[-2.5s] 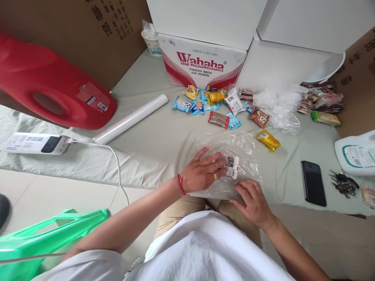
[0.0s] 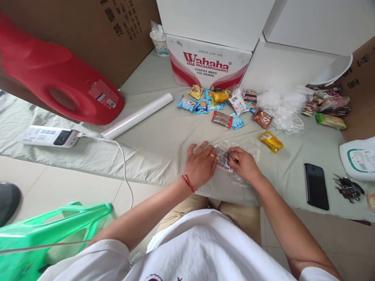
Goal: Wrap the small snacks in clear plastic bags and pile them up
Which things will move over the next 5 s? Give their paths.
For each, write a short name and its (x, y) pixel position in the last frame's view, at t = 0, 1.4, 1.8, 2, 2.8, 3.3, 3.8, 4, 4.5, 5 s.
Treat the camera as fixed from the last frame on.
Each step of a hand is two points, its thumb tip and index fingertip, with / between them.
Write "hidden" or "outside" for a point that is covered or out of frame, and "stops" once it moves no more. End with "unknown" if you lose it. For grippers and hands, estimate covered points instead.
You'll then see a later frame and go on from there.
brown and white snack packet: (224, 160) (220, 156) (227, 161) (227, 160) (226, 160) (221, 160) (220, 157) stops
clear plastic wrap sheet: (231, 162) (231, 157) (232, 162) (235, 163) (233, 160) (220, 156) (226, 159) (221, 158) stops
left hand: (216, 157)/(218, 151) (236, 182)/(237, 181) (222, 161)/(226, 157) (222, 162)/(226, 158) (220, 164)/(224, 158) (220, 162)/(220, 162) (210, 148)/(207, 146) (202, 143)/(200, 148) (210, 151)/(207, 147) (199, 140)/(197, 145)
right hand: (230, 159)/(234, 166) (229, 160)/(232, 166) (233, 158)/(238, 162) (238, 157)/(238, 153) (223, 138)/(223, 138) (220, 155)/(215, 154) (219, 165)/(212, 157) (220, 164)/(211, 157) (221, 165)/(211, 160) (220, 166)/(210, 160)

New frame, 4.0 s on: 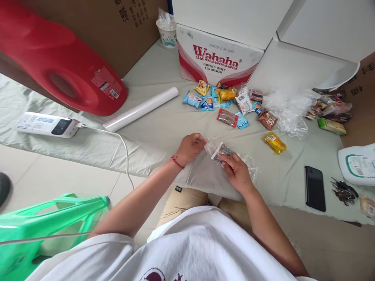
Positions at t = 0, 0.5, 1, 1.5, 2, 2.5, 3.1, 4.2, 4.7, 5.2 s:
brown and white snack packet: (223, 155) (223, 155) (222, 155) (229, 155) (231, 157) (231, 157) (230, 158) (222, 156) (227, 158) (247, 164)
clear plastic wrap sheet: (226, 157) (227, 158) (225, 157) (236, 161) (243, 165) (244, 167) (241, 168) (223, 156) (227, 158) (247, 164)
left hand: (208, 141)/(205, 146) (216, 150)/(213, 145) (206, 138)/(203, 143) (230, 156)/(228, 161) (225, 167)/(232, 158) (224, 166)/(231, 158) (225, 166)/(232, 158) (224, 168)/(230, 164) (230, 161)/(228, 156) (242, 200)/(259, 184)
right hand: (225, 163)/(216, 155) (226, 164)/(215, 158) (224, 164)/(214, 159) (223, 168)/(215, 163) (256, 149)/(253, 149) (272, 169)/(267, 169) (255, 184)/(251, 183) (225, 150)/(227, 153) (237, 157)/(233, 159) (252, 168)/(246, 166)

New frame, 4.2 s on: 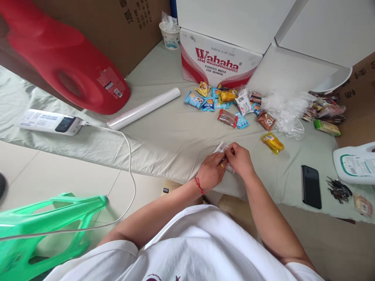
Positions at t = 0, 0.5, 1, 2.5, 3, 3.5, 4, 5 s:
brown and white snack packet: (223, 152) (228, 155) (244, 162) hidden (311, 117) stops
clear plastic wrap sheet: (224, 152) (228, 155) (244, 162) hidden (311, 117) stops
left hand: (224, 166)/(229, 162) (230, 159)/(228, 154) (242, 196)/(258, 180) (259, 141)/(257, 147) (258, 142)/(257, 145) (255, 139)/(256, 139) (250, 126)/(245, 120) (240, 111)/(236, 125)
right hand: (225, 148)/(227, 152) (236, 155)/(232, 157) (251, 165)/(246, 164) unknown

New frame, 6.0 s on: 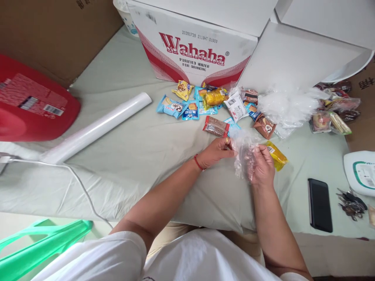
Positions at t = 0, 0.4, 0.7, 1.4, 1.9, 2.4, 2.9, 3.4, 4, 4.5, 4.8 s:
clear plastic wrap sheet: (245, 154) (253, 156) (249, 163) (255, 154) (242, 155) (226, 194) (230, 196) (227, 191) (207, 193) (223, 183) (227, 187)
left hand: (241, 156)/(233, 153) (231, 138)/(225, 136) (245, 149)/(238, 146) (224, 119)/(216, 128) (224, 135)/(217, 144) (191, 191)/(181, 187) (220, 179)/(208, 174) (205, 173)/(203, 170) (182, 162)/(181, 165) (178, 166)/(169, 158) (202, 152)/(197, 153)
right hand: (254, 148)/(254, 150) (276, 149)/(272, 151) (263, 150)/(262, 152) (305, 170)/(307, 170) (263, 144)/(265, 140) (232, 143)/(233, 146) (212, 152)/(212, 155) (226, 151)/(224, 151) (214, 178)/(201, 169) (222, 210)/(208, 200) (222, 208)/(197, 202)

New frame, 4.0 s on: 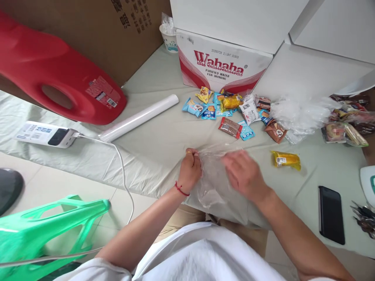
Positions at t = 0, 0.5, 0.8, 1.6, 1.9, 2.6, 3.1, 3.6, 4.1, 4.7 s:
clear plastic wrap sheet: (220, 178) (233, 175) (237, 177) (240, 186) (239, 173) (230, 171) (233, 180) (229, 181) stops
white snack packet: (249, 111) (249, 111) (249, 111) (249, 111) (249, 111) (249, 111) (249, 111) (249, 111) (249, 111) (249, 157)
left hand: (199, 153)/(198, 155) (196, 155)/(189, 148) (217, 145)/(211, 147) (237, 165)/(229, 161) (211, 139)/(208, 139) unknown
right hand: (226, 166)/(216, 158) (230, 200)/(219, 186) (230, 199)/(209, 188) (235, 203)/(213, 196) (234, 201)/(214, 191) (210, 210)/(194, 198) (199, 214)/(188, 201) (241, 165)/(243, 152) (255, 131)/(259, 124) (251, 166)/(254, 147)

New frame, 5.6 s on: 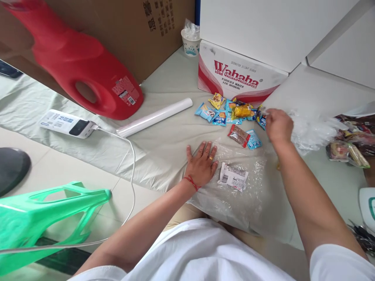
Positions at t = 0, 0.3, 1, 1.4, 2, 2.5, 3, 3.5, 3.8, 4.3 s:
yellow snack cake packet: (242, 112) (242, 112) (237, 115) (282, 165) (239, 174) (234, 168) (232, 180) (256, 165) (264, 131) (258, 130)
small crumpled clear plastic piece: (264, 112) (311, 117) hidden hidden hidden hidden hidden hidden hidden hidden
right hand: (271, 117)/(268, 111) (308, 118)/(323, 105) (242, 122)/(241, 112) (281, 169)/(286, 160) (245, 167)/(238, 167) (234, 175)/(237, 162) (229, 192)/(237, 174) (249, 172)/(256, 158) (266, 137)/(282, 123) (232, 189)/(228, 173)

